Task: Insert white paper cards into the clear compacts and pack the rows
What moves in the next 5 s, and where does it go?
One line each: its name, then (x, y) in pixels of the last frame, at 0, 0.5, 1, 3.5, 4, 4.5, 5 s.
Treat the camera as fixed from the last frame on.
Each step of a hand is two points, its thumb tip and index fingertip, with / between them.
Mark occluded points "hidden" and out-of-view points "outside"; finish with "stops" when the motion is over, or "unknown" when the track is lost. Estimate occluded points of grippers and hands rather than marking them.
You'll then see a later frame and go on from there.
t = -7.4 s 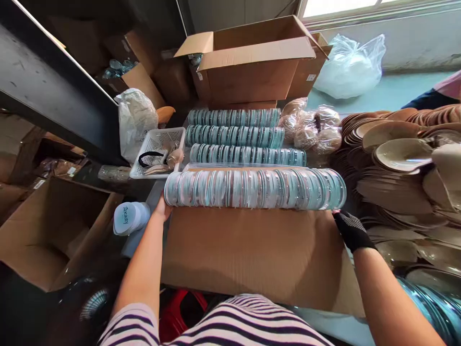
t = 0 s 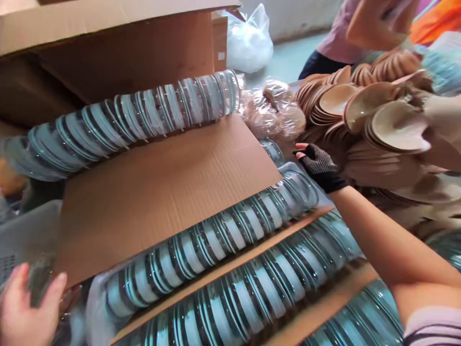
cardboard divider strips: (230, 267) (230, 267) (254, 294) hidden hidden hidden outside
right hand: (298, 155)/(295, 147) (329, 216)/(321, 215) (341, 229)/(332, 222) unknown

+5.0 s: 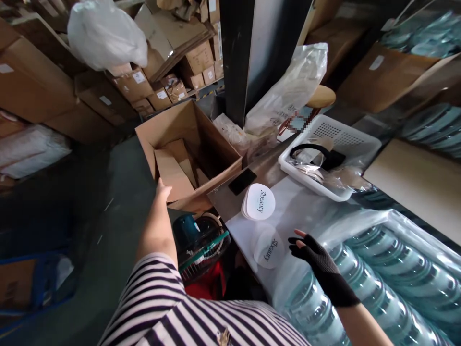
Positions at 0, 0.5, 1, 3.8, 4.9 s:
cardboard divider strips: (173, 173) (185, 178) stops
row of clear compacts: (316, 315) (316, 315) (316, 315) outside outside
left hand: (171, 187)/(160, 177) (183, 173)/(180, 164) (306, 311)/(303, 283) (354, 322)/(356, 293) (294, 294)/(295, 296)
right hand: (297, 238)/(293, 230) (298, 268)/(292, 258) outside outside outside

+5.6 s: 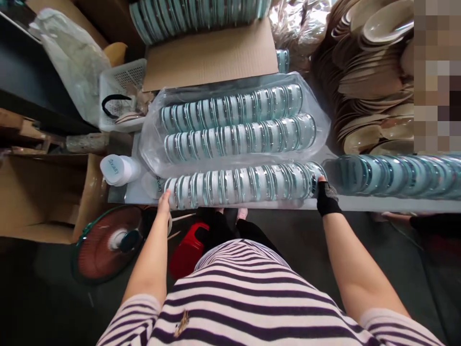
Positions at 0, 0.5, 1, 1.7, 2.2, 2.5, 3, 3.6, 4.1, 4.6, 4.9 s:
right hand: (319, 179)/(314, 186) (255, 163)/(254, 163) (176, 175)/(180, 171) (175, 208)/(181, 208) (190, 172)/(194, 171) (188, 183)/(192, 181) (200, 177)/(205, 175) (203, 174)/(205, 171) (204, 171)/(207, 172) unknown

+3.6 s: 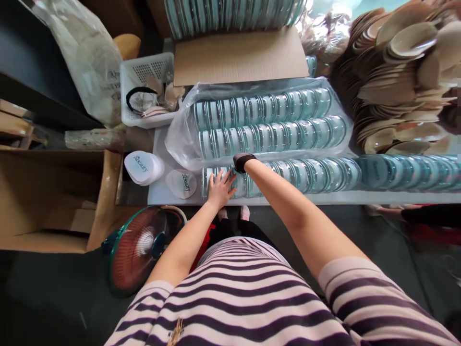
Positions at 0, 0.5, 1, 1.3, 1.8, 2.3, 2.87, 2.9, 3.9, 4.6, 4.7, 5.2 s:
left hand: (235, 189)/(235, 176) (235, 189)/(235, 176) (233, 189)/(235, 177) (235, 189)/(235, 176) (236, 190)/(236, 175) (250, 188)/(250, 174) (250, 189)/(250, 174) (251, 189)/(252, 174) (261, 190)/(263, 174) (275, 191)/(277, 175) (275, 191)/(278, 175) (286, 192)/(288, 173)

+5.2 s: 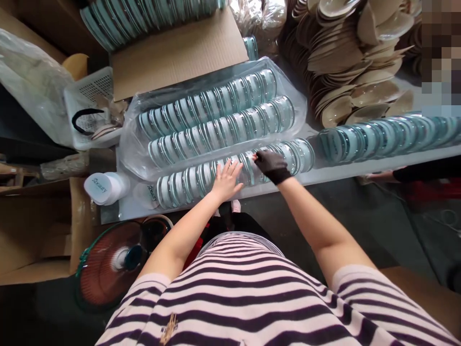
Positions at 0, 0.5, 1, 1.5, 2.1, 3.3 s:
left hand: (241, 185)/(241, 166) (245, 183)/(247, 165) (248, 183)/(250, 165) (266, 176)/(263, 160) (265, 178)/(261, 161) (282, 174)/(279, 158)
right hand: (252, 162)/(252, 163) (250, 163)/(249, 163) (265, 174)/(264, 172) (263, 154)/(264, 154) (270, 175)/(267, 174) (287, 171)/(283, 170)

